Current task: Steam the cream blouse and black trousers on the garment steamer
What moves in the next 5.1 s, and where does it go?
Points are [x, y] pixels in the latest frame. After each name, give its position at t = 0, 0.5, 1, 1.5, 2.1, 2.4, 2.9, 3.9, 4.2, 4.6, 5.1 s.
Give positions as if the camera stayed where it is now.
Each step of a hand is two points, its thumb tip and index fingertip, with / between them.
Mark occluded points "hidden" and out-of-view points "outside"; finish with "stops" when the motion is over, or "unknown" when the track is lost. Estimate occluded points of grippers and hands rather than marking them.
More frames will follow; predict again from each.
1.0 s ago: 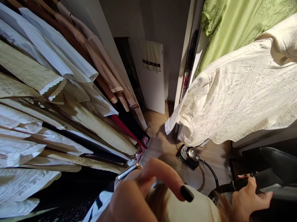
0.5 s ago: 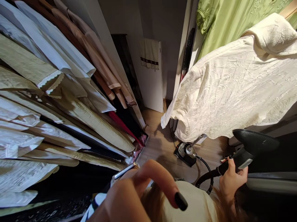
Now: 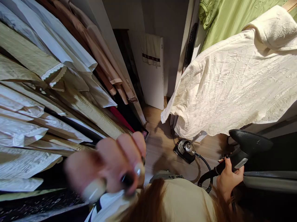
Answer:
black garment steamer head: [247, 147] [235, 144] [215, 123] [206, 103] [195, 99] [222, 96] [278, 134] [233, 145] [212, 136] [187, 131] [215, 108]
cream embroidered blouse: [232, 80] [234, 80] [236, 80] [236, 83] [227, 81] [230, 96] [243, 88] [225, 88] [232, 72] [231, 95] [242, 101]
light wooden hanger: [290, 4] [290, 4] [290, 4] [290, 4] outside outside outside hidden hidden hidden hidden
left hand: [129, 184]/[102, 175] [161, 117]/[161, 117] [158, 110]/[155, 109] [148, 112]/[147, 113] [134, 125]/[112, 108] [127, 120]/[131, 106] [170, 114]/[171, 105] [141, 165]/[123, 125] [151, 160]/[144, 133] [150, 162]/[142, 130] [146, 154]/[122, 121]
right hand: [227, 156]/[231, 159] [218, 155]/[223, 155] [204, 141]/[209, 139] [197, 132]/[208, 122] [191, 132]/[201, 119] [204, 129]/[220, 119] [243, 150]/[259, 152] [215, 185]/[234, 168] [208, 199]/[226, 169] [202, 175]/[208, 152] [211, 151]/[223, 132]

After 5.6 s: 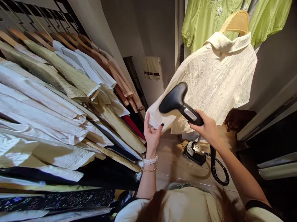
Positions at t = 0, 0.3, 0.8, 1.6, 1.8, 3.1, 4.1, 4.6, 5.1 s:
black garment steamer head: [179, 104] [174, 102] [176, 95] [187, 80] [182, 88] [188, 92] [175, 103] [203, 80] [182, 96]
cream embroidered blouse: [213, 83] [212, 81] [212, 78] [212, 75] [210, 77] [213, 76] [206, 77] [214, 81] [213, 75]
light wooden hanger: [237, 22] [232, 24] [230, 29] [224, 36] [223, 37] hidden hidden hidden hidden
left hand: [164, 124]/[149, 112] [163, 126]/[142, 114] [163, 128]/[137, 116] [163, 130]/[139, 116] [162, 130]/[138, 116] [163, 129]/[148, 115] [159, 130]/[138, 112] [156, 128]/[137, 109] [159, 130]/[146, 112]
right hand: [191, 122]/[192, 111] [190, 119]/[189, 108] [191, 115]/[190, 103] [196, 108]/[198, 95] [196, 109]/[197, 97] [197, 118]/[200, 105] [190, 120]/[189, 108] [200, 106]/[207, 96] [195, 116]/[196, 104]

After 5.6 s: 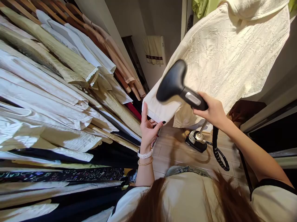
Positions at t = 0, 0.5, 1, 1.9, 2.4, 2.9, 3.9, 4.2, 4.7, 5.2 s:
black garment steamer head: [177, 86] [173, 91] [261, 65] [245, 103] [242, 105] [244, 108] [238, 114] [236, 109] [207, 98] [215, 58]
cream embroidered blouse: [225, 57] [225, 58] [229, 53] [229, 53] [239, 59] [239, 60] [238, 65] [229, 68] [228, 60] [226, 64]
left hand: [166, 122]/[145, 102] [163, 121]/[141, 102] [133, 118]/[128, 108] [171, 105]/[170, 100] [169, 90]/[161, 83] unknown
right hand: [194, 107]/[194, 93] [191, 110]/[189, 96] [239, 99]/[259, 88] [228, 121]/[240, 119] [226, 122]/[238, 119] [226, 125]/[231, 127] [221, 131]/[226, 133] [225, 130]/[231, 128] [211, 122]/[215, 114] [216, 89]/[221, 82]

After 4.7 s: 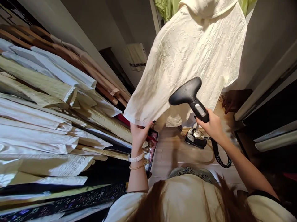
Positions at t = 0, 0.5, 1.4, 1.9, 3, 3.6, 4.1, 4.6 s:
black garment steamer head: [189, 97] [186, 59] [187, 55] [184, 69] [233, 89] [217, 80] [188, 68] [199, 58]
cream embroidered blouse: [197, 59] [196, 63] [197, 67] [197, 62] [207, 60] [209, 51] [203, 54] [199, 65]
left hand: [154, 120]/[140, 109] [145, 120]/[138, 115] [150, 122]/[142, 116] [151, 122]/[144, 118] [176, 104]/[174, 106] [178, 111]/[180, 110] [176, 122]/[177, 119] [177, 117]/[176, 116]
right hand: [197, 119]/[200, 111] [193, 87]/[198, 80] [189, 81]/[195, 79] [187, 91]/[191, 90] [233, 110]/[239, 107] [225, 101]/[232, 92] [204, 86]/[208, 72] [211, 81]/[216, 67]

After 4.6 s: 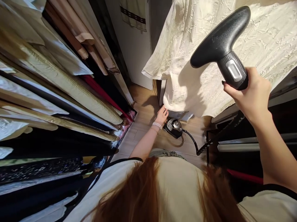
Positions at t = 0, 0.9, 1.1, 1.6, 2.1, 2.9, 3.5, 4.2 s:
black garment steamer head: [224, 48] [216, 58] [197, 61] [176, 84] [179, 90] [185, 96] [220, 95] [206, 69]
cream embroidered blouse: [213, 59] [212, 42] [215, 42] [213, 46] [220, 55] [223, 52] [219, 46] [214, 44]
left hand: [165, 106]/[164, 105] [157, 113]/[160, 110] [155, 116]/[158, 113] [154, 119]/[159, 115] [156, 117]/[160, 113] [158, 117]/[164, 114] [172, 114]/[173, 112] [169, 117]/[171, 114]
right hand: [224, 84]/[235, 70] [225, 91]/[234, 74] [210, 92]/[217, 76] [192, 99]/[197, 89] [190, 104]/[194, 97] [191, 115]/[195, 110] [216, 117]/[227, 112] [212, 96]/[220, 85]

